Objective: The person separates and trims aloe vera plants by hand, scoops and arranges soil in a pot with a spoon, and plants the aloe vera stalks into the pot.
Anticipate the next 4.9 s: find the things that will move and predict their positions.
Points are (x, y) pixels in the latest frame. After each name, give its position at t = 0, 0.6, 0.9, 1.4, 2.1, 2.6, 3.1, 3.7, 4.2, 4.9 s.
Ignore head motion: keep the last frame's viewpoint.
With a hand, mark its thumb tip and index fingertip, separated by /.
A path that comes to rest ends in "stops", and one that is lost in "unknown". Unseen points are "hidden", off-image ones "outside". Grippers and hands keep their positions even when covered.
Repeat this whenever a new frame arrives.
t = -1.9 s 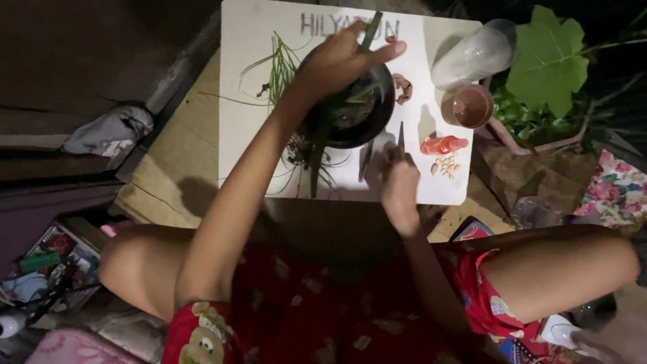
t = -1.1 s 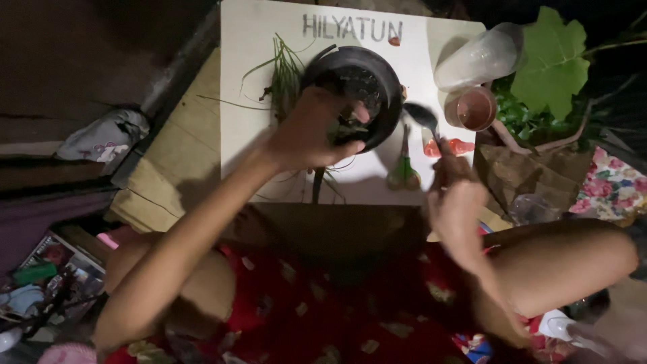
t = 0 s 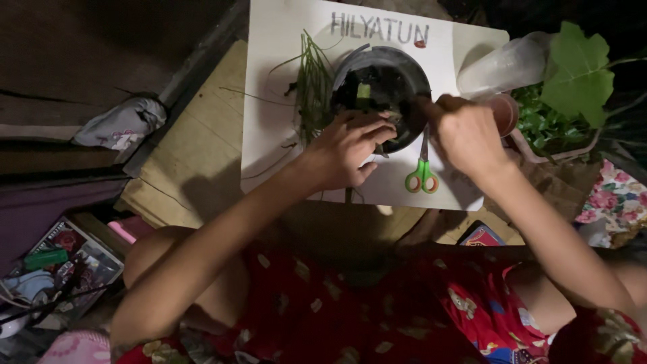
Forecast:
metal spoon: (421, 103) (407, 88) (404, 95) (420, 99) (425, 105) (477, 146) (439, 131) (412, 129) (401, 119) (408, 124)
aloe vera plant: (368, 115) (364, 115) (367, 115) (373, 113) (373, 107) (373, 107) (379, 102) (367, 125) stops
left hand: (374, 166)/(387, 137) (376, 152)/(389, 136) (379, 146)/(389, 139) (378, 128)/(381, 113) (392, 39)/(384, 49) (311, 117)/(304, 116) (406, 117)/(387, 54) (381, 168)/(377, 127) (371, 164)/(382, 124) (368, 154)/(379, 122)
right hand: (447, 123)/(422, 95) (430, 99)/(448, 106) (429, 119)/(419, 92) (444, 125)/(435, 95) (449, 135)/(435, 102) (493, 164)/(492, 156) (459, 177)/(463, 138) (426, 164)/(420, 137) (422, 165)/(416, 133) (441, 161)/(435, 164)

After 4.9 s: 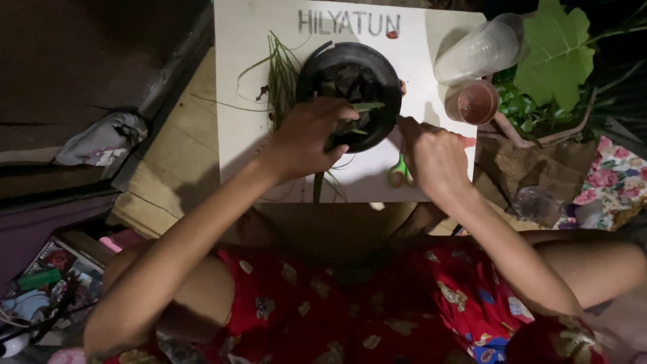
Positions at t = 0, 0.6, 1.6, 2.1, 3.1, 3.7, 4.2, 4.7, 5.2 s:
metal spoon: (390, 114) (398, 63) (397, 75) (399, 74) (383, 79) (386, 77) (391, 68) (380, 71) (389, 86)
aloe vera plant: (344, 115) (349, 111) (344, 104) stops
left hand: (346, 149)/(353, 116) (352, 140)/(355, 113) (341, 95)/(349, 94) (342, 94)/(350, 93) (339, 91)/(346, 89) (342, 86)/(347, 83) (340, 84)/(345, 81) stops
right hand: (425, 150)/(420, 154) (439, 77)/(431, 67) (430, 85)/(436, 77) (440, 76)/(448, 79) (404, 88)/(423, 91) (404, 86)/(419, 92) (425, 85)/(432, 88) (391, 75)/(416, 81) (399, 84)/(410, 94)

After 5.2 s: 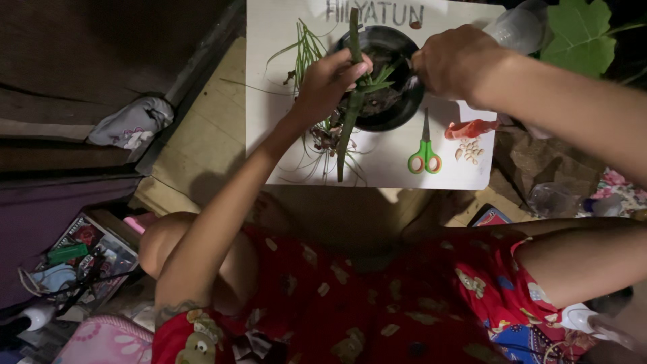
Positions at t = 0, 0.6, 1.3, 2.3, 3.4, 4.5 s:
metal spoon: (410, 73) (423, 93) (424, 87) (418, 99) (433, 105) (410, 100)
left hand: (362, 66)/(369, 65) (365, 68)/(371, 67) (354, 71)/(356, 68) (369, 100)/(367, 99) (384, 129)/(377, 127) (338, 125)/(324, 80)
right hand: (421, 70)/(431, 82) (449, 88)/(442, 104) (451, 90)/(449, 96) (450, 108)/(448, 105) (448, 106)/(457, 121) (453, 129)/(420, 95)

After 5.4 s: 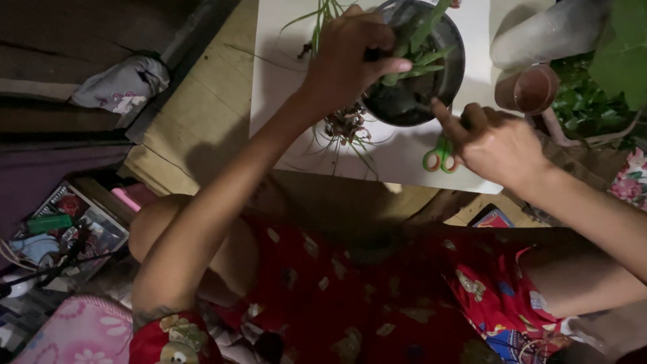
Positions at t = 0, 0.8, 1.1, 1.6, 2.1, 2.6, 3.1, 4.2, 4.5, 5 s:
metal spoon: (429, 104) (420, 102) (421, 103) (418, 99) (442, 84) (437, 85) (432, 98) (379, 160) (374, 160) (372, 163)
aloe vera plant: (406, 63) (402, 61) (405, 61) (400, 60) (402, 59) (401, 61) (401, 66) (389, 64) stops
left hand: (409, 73)/(377, 53) (406, 58)/(383, 51) (407, 56)/(384, 50) (404, 56)/(382, 48) (404, 57)/(383, 52) (403, 56)/(385, 53) (404, 62)/(385, 55) (330, 154)/(326, 146) (350, 121)/(338, 127) (347, 120)/(343, 123)
right hand: (459, 133)/(436, 100) (442, 139)/(428, 92) (460, 142)/(444, 103) (466, 131)/(458, 132) (480, 127)/(498, 126) (482, 123)/(490, 122) (477, 105)/(443, 99) (408, 180)/(391, 175) (391, 172)/(380, 162) (385, 173)/(374, 165)

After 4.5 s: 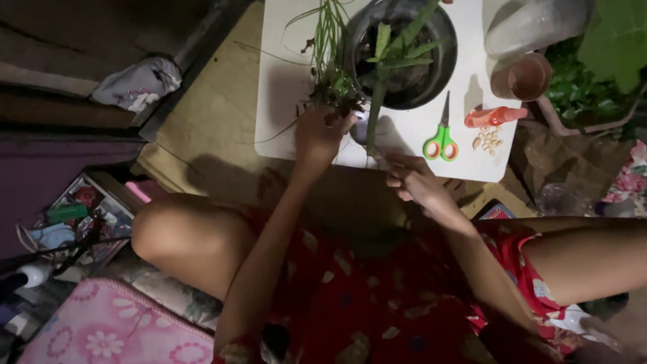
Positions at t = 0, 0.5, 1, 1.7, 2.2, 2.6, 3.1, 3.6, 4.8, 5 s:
metal spoon: (376, 155) (374, 157) (427, 157) (445, 115) (477, 124) (462, 80) (468, 37) (522, 69) (423, 142) (443, 161)
black plant pot: (400, 53) (400, 53) (400, 53) (400, 53) (400, 53) (400, 53) (400, 53) (400, 53) (406, 56) (423, 54)
aloe vera plant: (389, 59) (389, 59) (389, 59) (389, 59) (389, 59) (400, 48) (404, 48) (413, 47) (404, 46) (417, 46)
left hand: (352, 116)/(340, 122) (349, 115)/(345, 118) (334, 112)/(337, 103) (327, 96)/(334, 68) (397, 80)/(388, 47) (415, 68)/(416, 53) (415, 60)/(408, 43) (412, 65)/(417, 26) outside outside
right hand: (393, 166)/(381, 157) (387, 167)/(375, 160) (446, 182)/(429, 171) (452, 147)/(453, 109) (473, 151)/(463, 150) (506, 92)/(499, 80) (505, 28)/(522, 39) (532, 111)/(545, 112) (417, 173)/(416, 164) (441, 179)/(429, 174)

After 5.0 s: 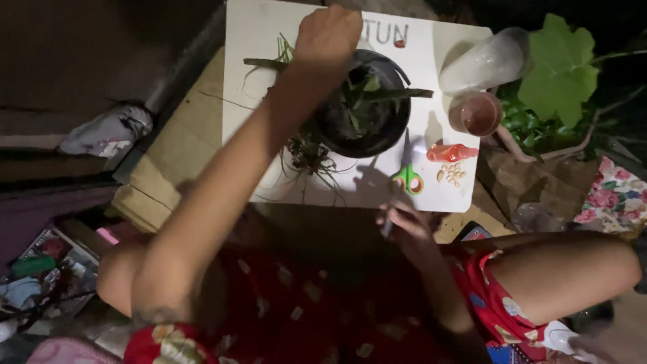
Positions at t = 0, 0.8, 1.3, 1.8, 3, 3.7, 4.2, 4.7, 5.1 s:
metal spoon: (396, 197) (403, 192) (402, 191) (393, 178) (397, 155) (377, 148) (373, 148) (381, 149) (382, 153)
left hand: (345, 34)/(351, 29) (378, 144)/(380, 148) (346, 146)/(347, 146) (336, 129)/(328, 124) (303, 153)/(318, 104) (312, 159)/(313, 105) (314, 155)/(314, 106) (316, 139)/(304, 94) (338, 126)/(330, 125)
right hand: (395, 214)/(385, 210) (396, 224)/(388, 225) (393, 224)/(384, 225) (386, 205)/(378, 202) (426, 201)/(416, 168) (411, 176)/(395, 160) (406, 191)/(392, 170) (419, 168)/(402, 154) (417, 177)/(402, 157)

